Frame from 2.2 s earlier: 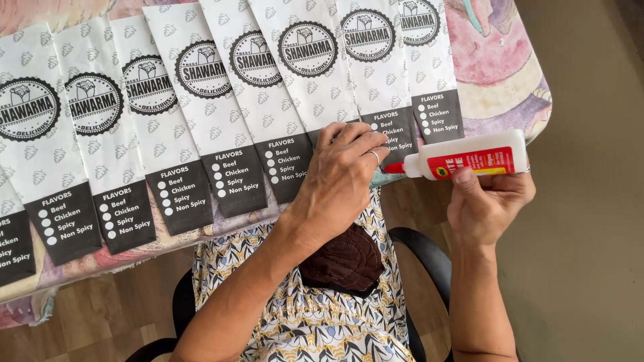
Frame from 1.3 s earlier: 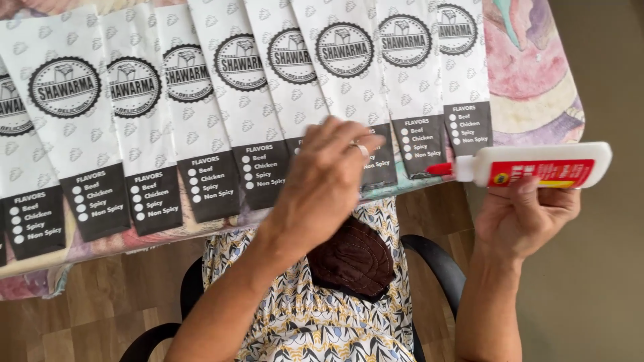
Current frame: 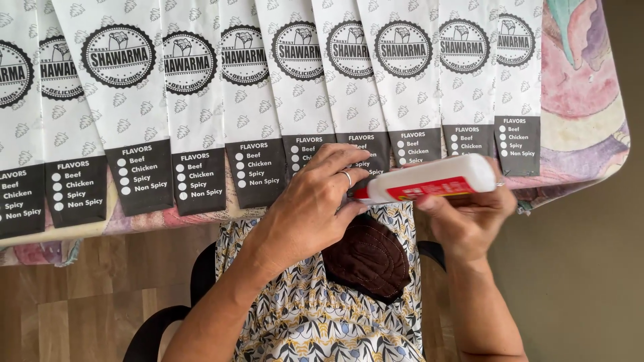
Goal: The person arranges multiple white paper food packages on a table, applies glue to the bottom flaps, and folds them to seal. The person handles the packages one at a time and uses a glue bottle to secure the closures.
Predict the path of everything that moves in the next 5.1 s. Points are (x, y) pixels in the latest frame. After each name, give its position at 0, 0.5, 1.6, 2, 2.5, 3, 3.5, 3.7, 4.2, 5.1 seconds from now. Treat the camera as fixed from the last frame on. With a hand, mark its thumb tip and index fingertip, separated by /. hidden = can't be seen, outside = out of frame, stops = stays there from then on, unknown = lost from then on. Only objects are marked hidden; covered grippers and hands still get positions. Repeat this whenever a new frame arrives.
white glue bottle with red cap: (428, 181) (436, 186) (449, 186) (397, 182) (420, 181) (435, 185) (400, 187) (424, 186) (408, 181) (365, 171)
left hand: (367, 209)/(367, 172) (354, 184)/(366, 170) (319, 186)/(320, 169) (316, 212)/(318, 175) (320, 213)/(318, 174) (323, 201)/(317, 174) (304, 191)/(317, 174) (303, 190)/(316, 175) (266, 181)/(269, 164) (272, 203)/(267, 179)
right hand: (427, 202)/(460, 180) (428, 206)/(483, 174) (450, 206)/(498, 187) (395, 202)/(438, 186) (415, 203)/(460, 184) (424, 209)/(482, 193) (398, 206)/(450, 197) (420, 206)/(469, 192) (406, 205)/(455, 189) (365, 192)/(402, 173)

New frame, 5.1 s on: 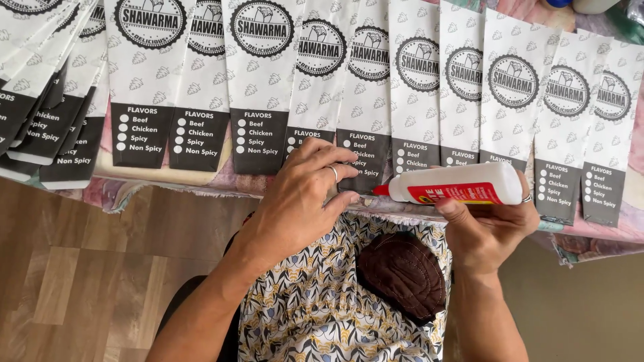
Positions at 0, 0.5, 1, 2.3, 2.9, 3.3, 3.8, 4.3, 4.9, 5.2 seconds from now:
white glue bottle with red cap: (453, 186) (451, 190) (411, 188) (384, 166) (383, 164) (384, 169) (350, 170) (426, 172) (293, 146) (321, 150)
left hand: (353, 197)/(354, 174) (351, 185)/(354, 169) (333, 183)/(353, 165) (299, 195)/(302, 158) (294, 193)/(299, 162) (300, 189)/(297, 160) (283, 177)/(296, 160) (265, 156)/(266, 149) (244, 185)/(244, 155) (250, 179)/(246, 155)
right hand: (446, 206)/(495, 195) (438, 209)/(502, 208) (402, 205)/(433, 194) (372, 184)/(398, 182) (374, 186)/(398, 174) (372, 188)/(396, 171) (338, 192)/(363, 170) (420, 188)/(453, 170) (283, 168)/(302, 147) (310, 170)/(330, 154)

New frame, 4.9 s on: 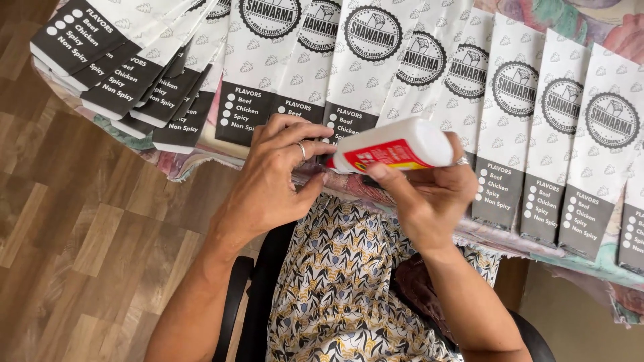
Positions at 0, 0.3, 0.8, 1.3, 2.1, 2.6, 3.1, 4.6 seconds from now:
white glue bottle with red cap: (389, 148) (416, 156) (398, 155) (453, 166) (336, 129) (357, 138) (382, 145) (275, 115)
left hand: (325, 177)/(332, 148) (332, 172)/(333, 149) (323, 157)/(336, 148) (291, 137)/(301, 127) (280, 172)/(284, 137) (288, 158)/(284, 139) (264, 142)/(283, 133) (226, 140)/(234, 125)
right hand: (375, 167)/(397, 150) (401, 173)/(424, 160) (384, 172)/(406, 169) (439, 183)/(467, 175) (319, 150)/(335, 135) (336, 157)/(364, 137) (366, 160)/(390, 149) (253, 140)/(270, 118)

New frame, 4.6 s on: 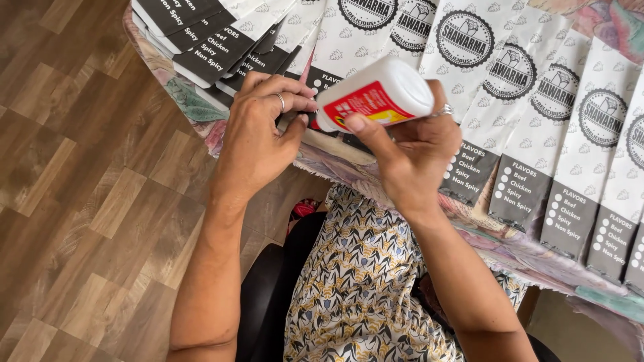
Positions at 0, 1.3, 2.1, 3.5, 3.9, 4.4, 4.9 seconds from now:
white glue bottle with red cap: (372, 98) outside outside stops
left hand: (304, 116)/(315, 103) outside outside outside outside outside outside
right hand: (348, 119)/(369, 99) outside outside outside outside outside outside

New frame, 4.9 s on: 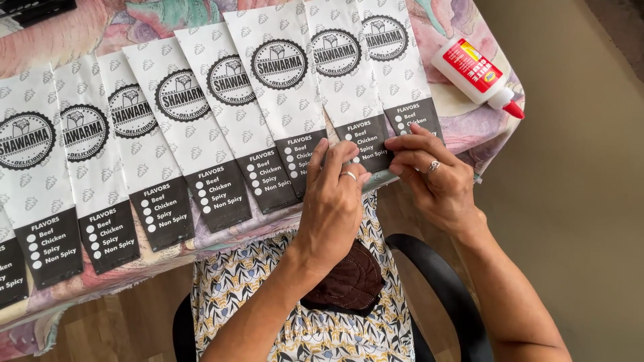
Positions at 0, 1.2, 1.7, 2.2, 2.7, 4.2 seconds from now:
left hand: (370, 173)/(362, 177) (364, 175)/(369, 163) (367, 200)/(361, 188) (322, 201)/(272, 158) (296, 186)/(292, 167) (314, 187)/(314, 186)
right hand: (388, 162)/(392, 163) (375, 152)/(388, 145) (362, 167)/(354, 157) (345, 179)/(330, 151) (345, 191)/(335, 169) (336, 171)/(342, 166)

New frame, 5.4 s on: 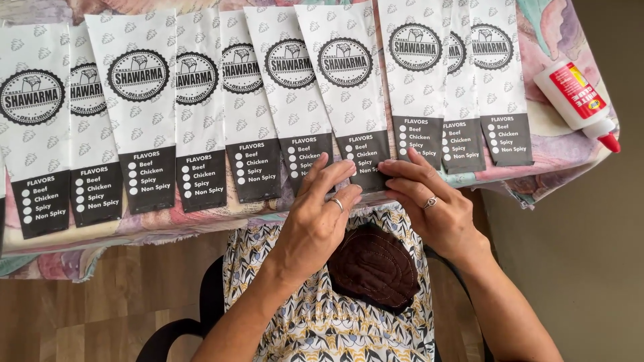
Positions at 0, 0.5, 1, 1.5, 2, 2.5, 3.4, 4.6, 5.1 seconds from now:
dark brown cloth: (374, 268) (374, 268) (374, 268) (374, 268) (376, 266) (376, 261) (346, 276) stops
left hand: (358, 198)/(359, 193) (362, 181)/(355, 193) (349, 181)/(354, 178) (345, 180)/(355, 164) (369, 285)/(373, 251) (359, 269)/(362, 262) (359, 265)/(327, 268) (307, 191)/(301, 198) (296, 189)/(299, 192)
right hand: (384, 187)/(383, 186) (384, 175)/(388, 182) (384, 169)/(389, 171) (390, 168)/(388, 167) (382, 279)/(382, 256) (386, 273)/(390, 270) (391, 246)/(386, 236) (327, 187)/(333, 193) (325, 182)/(325, 178)

